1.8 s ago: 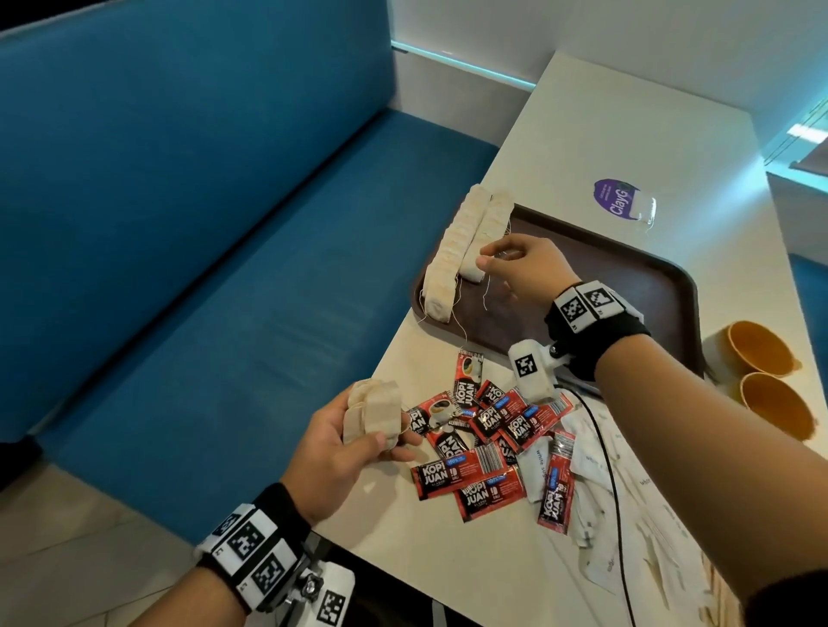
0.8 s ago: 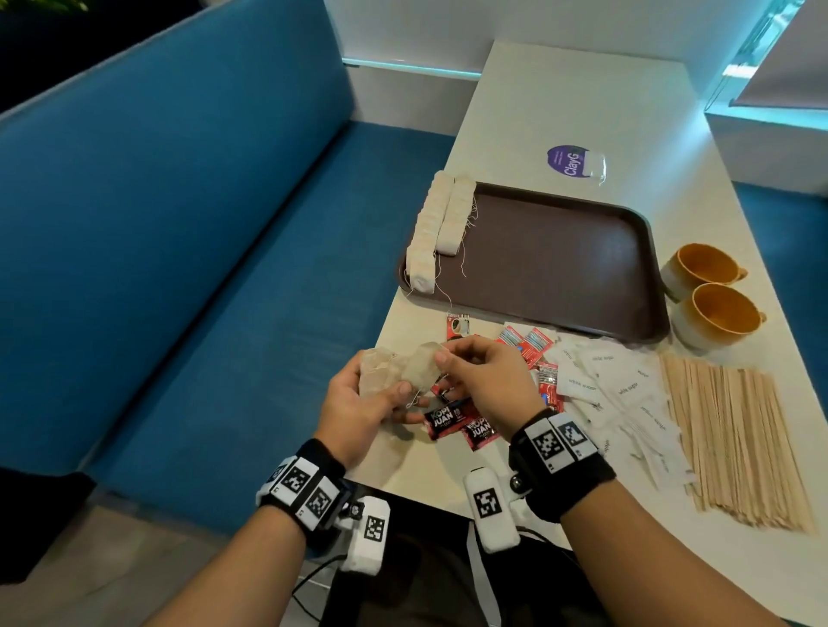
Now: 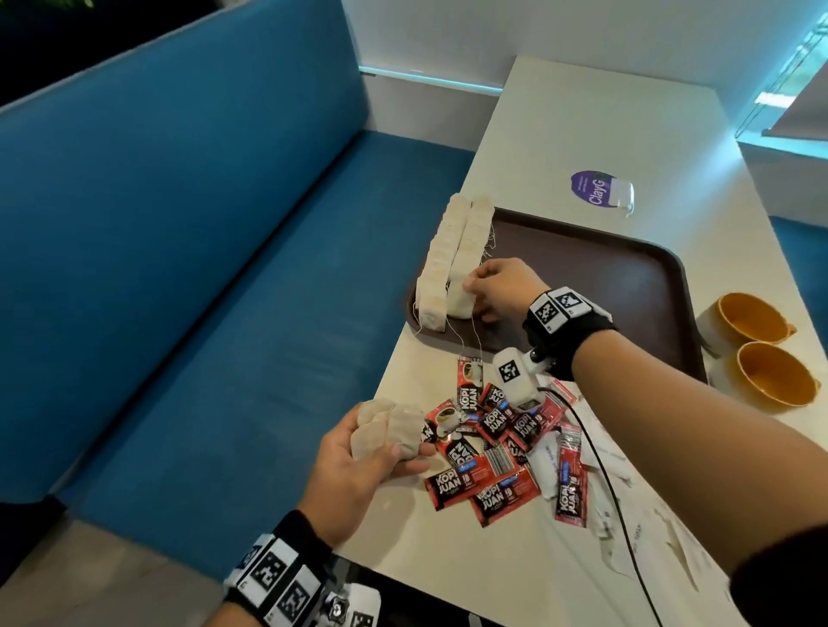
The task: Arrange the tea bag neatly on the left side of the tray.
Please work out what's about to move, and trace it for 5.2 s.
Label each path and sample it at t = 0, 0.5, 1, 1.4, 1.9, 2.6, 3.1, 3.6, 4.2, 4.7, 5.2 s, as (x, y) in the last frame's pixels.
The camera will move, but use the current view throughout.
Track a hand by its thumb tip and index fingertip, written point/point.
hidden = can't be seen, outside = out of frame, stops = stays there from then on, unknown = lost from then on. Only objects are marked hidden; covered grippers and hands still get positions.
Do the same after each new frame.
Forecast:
white tea bag: (461, 300) (460, 279) (459, 279) (459, 291) (459, 291) hidden hidden hidden hidden hidden hidden
white tea bag: hidden hidden hidden hidden (430, 445) (487, 276) (459, 287) (459, 287) (460, 293) (461, 300) (461, 300)
left hand: (400, 447)/(397, 417) (401, 446)/(397, 415) (403, 446)/(395, 411) (405, 443)/(396, 412) (410, 436)/(402, 430) (399, 444)/(388, 402) (400, 446)/(387, 403) (401, 447)/(387, 402) (405, 444)/(390, 403) (419, 447)/(397, 418) (401, 444)/(394, 412)
right hand: (465, 281)/(467, 286) (456, 273)/(462, 261) (451, 269)/(458, 260) (434, 377)/(436, 359) (444, 433)/(440, 432) (497, 271)/(497, 275) (463, 273)/(466, 275) (449, 294)/(455, 280) (454, 299)/(456, 292) (424, 436)/(426, 398) (451, 416)/(453, 417)

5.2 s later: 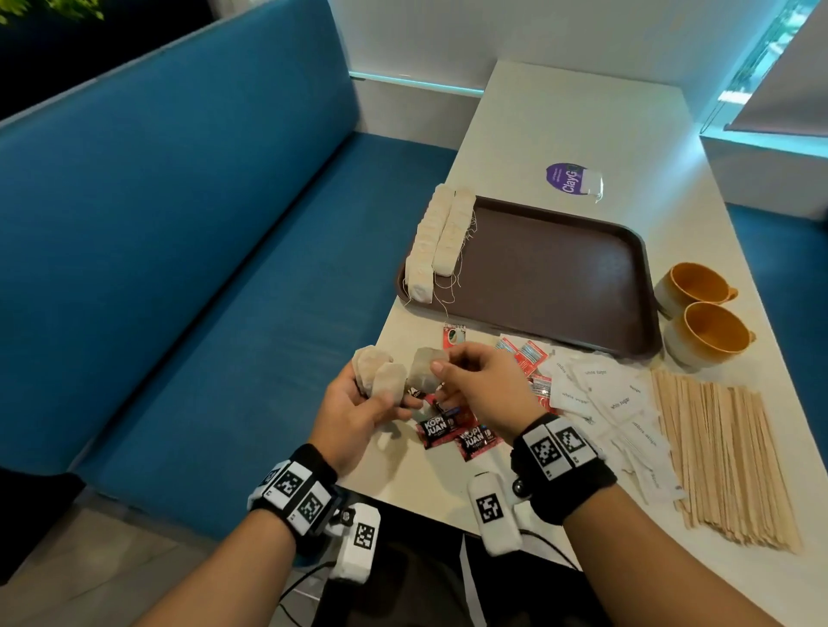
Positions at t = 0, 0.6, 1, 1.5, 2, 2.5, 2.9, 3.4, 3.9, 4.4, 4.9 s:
white tea bag: (426, 368) (444, 267) (442, 271) (442, 272) (442, 273) (441, 274) (441, 274) (441, 274) hidden hidden hidden
white tea bag: hidden hidden hidden hidden hidden hidden (410, 380) (461, 318) (447, 280) stops
right hand: (437, 365)/(438, 368) (452, 263)/(457, 264) (447, 265)/(462, 248) (436, 283)/(440, 270) (421, 292)/(436, 291) (413, 330)/(417, 321) (415, 379)/(417, 381) (469, 319)/(471, 320) (455, 276)/(458, 276) (449, 269)/(459, 259) (438, 283)/(443, 272)

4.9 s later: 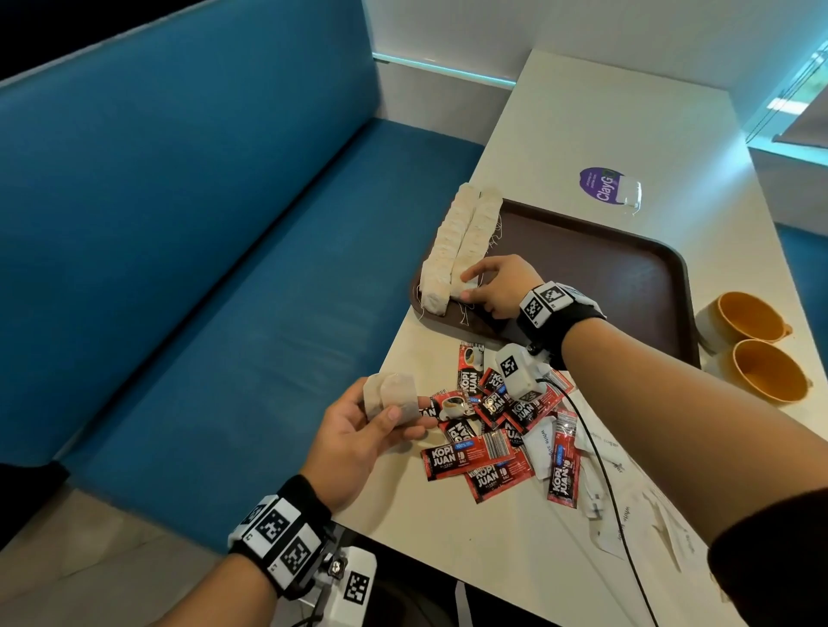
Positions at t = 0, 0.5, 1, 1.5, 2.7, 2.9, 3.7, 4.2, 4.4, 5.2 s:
white tea bag: hidden hidden hidden (449, 385) (459, 302) (460, 299) (471, 299) hidden hidden hidden
white tea bag: hidden hidden hidden (394, 388) (406, 396) (411, 397) (468, 335) (462, 296) (461, 298) (462, 303)
left hand: (400, 403)/(402, 388) (404, 404)/(401, 389) (405, 414)/(410, 394) (389, 407)/(405, 398) (405, 415)/(402, 401) (408, 414)/(402, 405) (464, 350)/(448, 345) (460, 351)/(456, 301) (471, 353)/(462, 310) (454, 327)/(453, 301)
right hand: (457, 295)/(462, 282) (474, 284)/(480, 272) (425, 404)/(430, 378) (466, 387)/(467, 390) (455, 311)/(459, 299) (453, 308)/(459, 294) (475, 330)/(472, 332) (469, 287)/(468, 290) (459, 290)/(465, 279) (480, 298)/(480, 292)

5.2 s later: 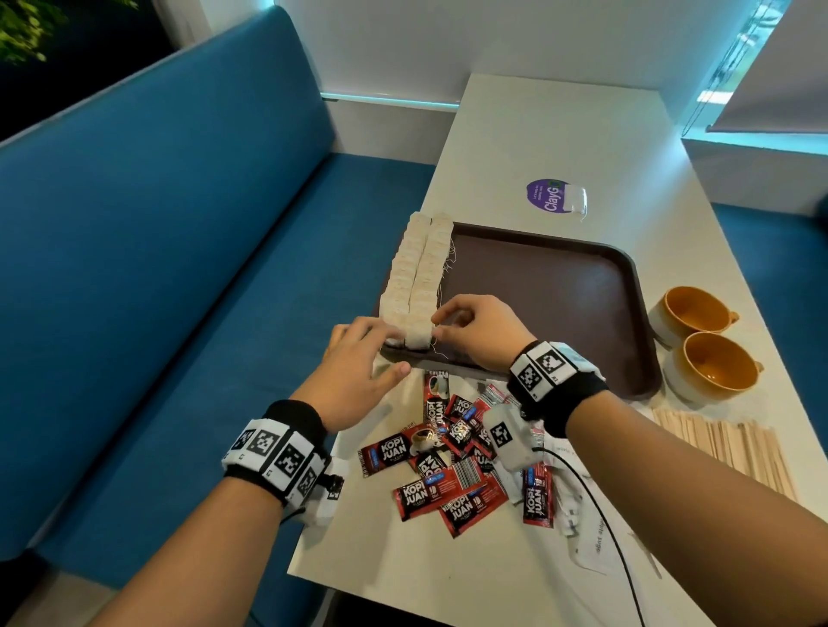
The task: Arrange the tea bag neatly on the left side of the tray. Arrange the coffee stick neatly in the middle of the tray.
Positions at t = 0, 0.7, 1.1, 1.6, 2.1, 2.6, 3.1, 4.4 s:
red coffee stick: (537, 491) (537, 491) (537, 491) (537, 491) (528, 481) (527, 477) (529, 459) hidden
small bunch of red coffee sticks: hidden hidden (472, 411) (598, 485) (548, 483) (538, 482) (538, 473) (514, 413)
left hand: (409, 362)/(407, 334) (420, 449)/(405, 421) (402, 460)/(396, 448) (420, 467)/(417, 462) (447, 508)/(438, 481) (449, 516)/(462, 503) (490, 553)/(472, 539) (429, 457)/(389, 457)
right hand: (434, 328)/(433, 322) (476, 427)/(451, 407) (479, 419)/(481, 415) (584, 506)/(589, 487) (528, 500)/(549, 481) (523, 506)/(542, 482) (527, 514)/(541, 501) (507, 435)/(510, 429)

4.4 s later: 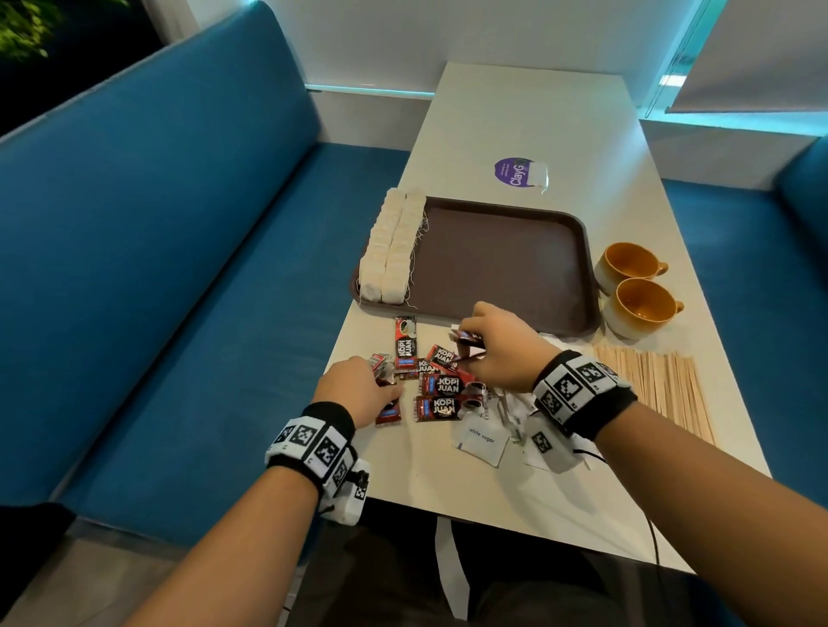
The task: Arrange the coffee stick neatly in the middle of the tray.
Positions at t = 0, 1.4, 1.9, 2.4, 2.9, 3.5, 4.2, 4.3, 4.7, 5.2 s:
red coffee stick: (405, 344) (389, 337) hidden hidden hidden hidden hidden hidden hidden hidden
bunch of red coffee sticks: (383, 372) (387, 338) (411, 342) (418, 364) (368, 339) (461, 370) (414, 392) (412, 395) (425, 402) (414, 404)
small bunch of red coffee sticks: (468, 343) (442, 387) (477, 337) (443, 389) (446, 368) (560, 340) (471, 375) (458, 383) hidden hidden
left hand: (401, 386)/(368, 388) (392, 356)/(384, 358) (417, 363)/(403, 353) (421, 398)/(405, 376) (374, 360)/(368, 364) (448, 388)/(437, 371) (447, 390)/(458, 378) (440, 381)/(458, 382) (460, 407)/(465, 398) (451, 413)/(455, 407)
right hand: (463, 361)/(465, 355) (436, 404)/(446, 390) (475, 344)/(455, 330) (446, 404)/(441, 388) (457, 386)/(459, 375) (556, 358)/(543, 341) (451, 344)/(451, 330) (435, 347)/(435, 337) (438, 336)/(420, 353) (433, 336)/(389, 344)

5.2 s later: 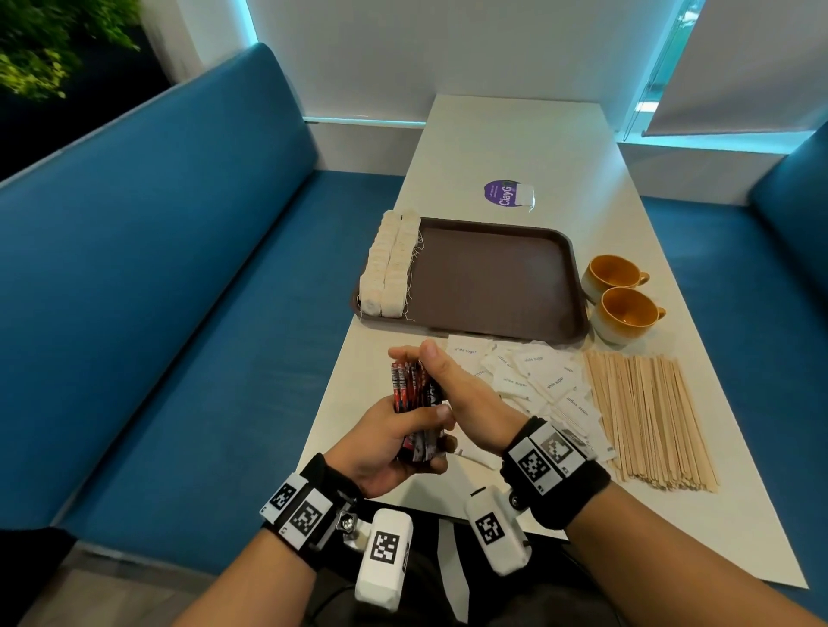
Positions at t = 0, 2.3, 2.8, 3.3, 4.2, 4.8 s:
bunch of red coffee sticks: (415, 405) hidden hidden hidden (377, 400) (353, 395)
red coffee stick: hidden hidden hidden hidden (422, 407) (433, 387)

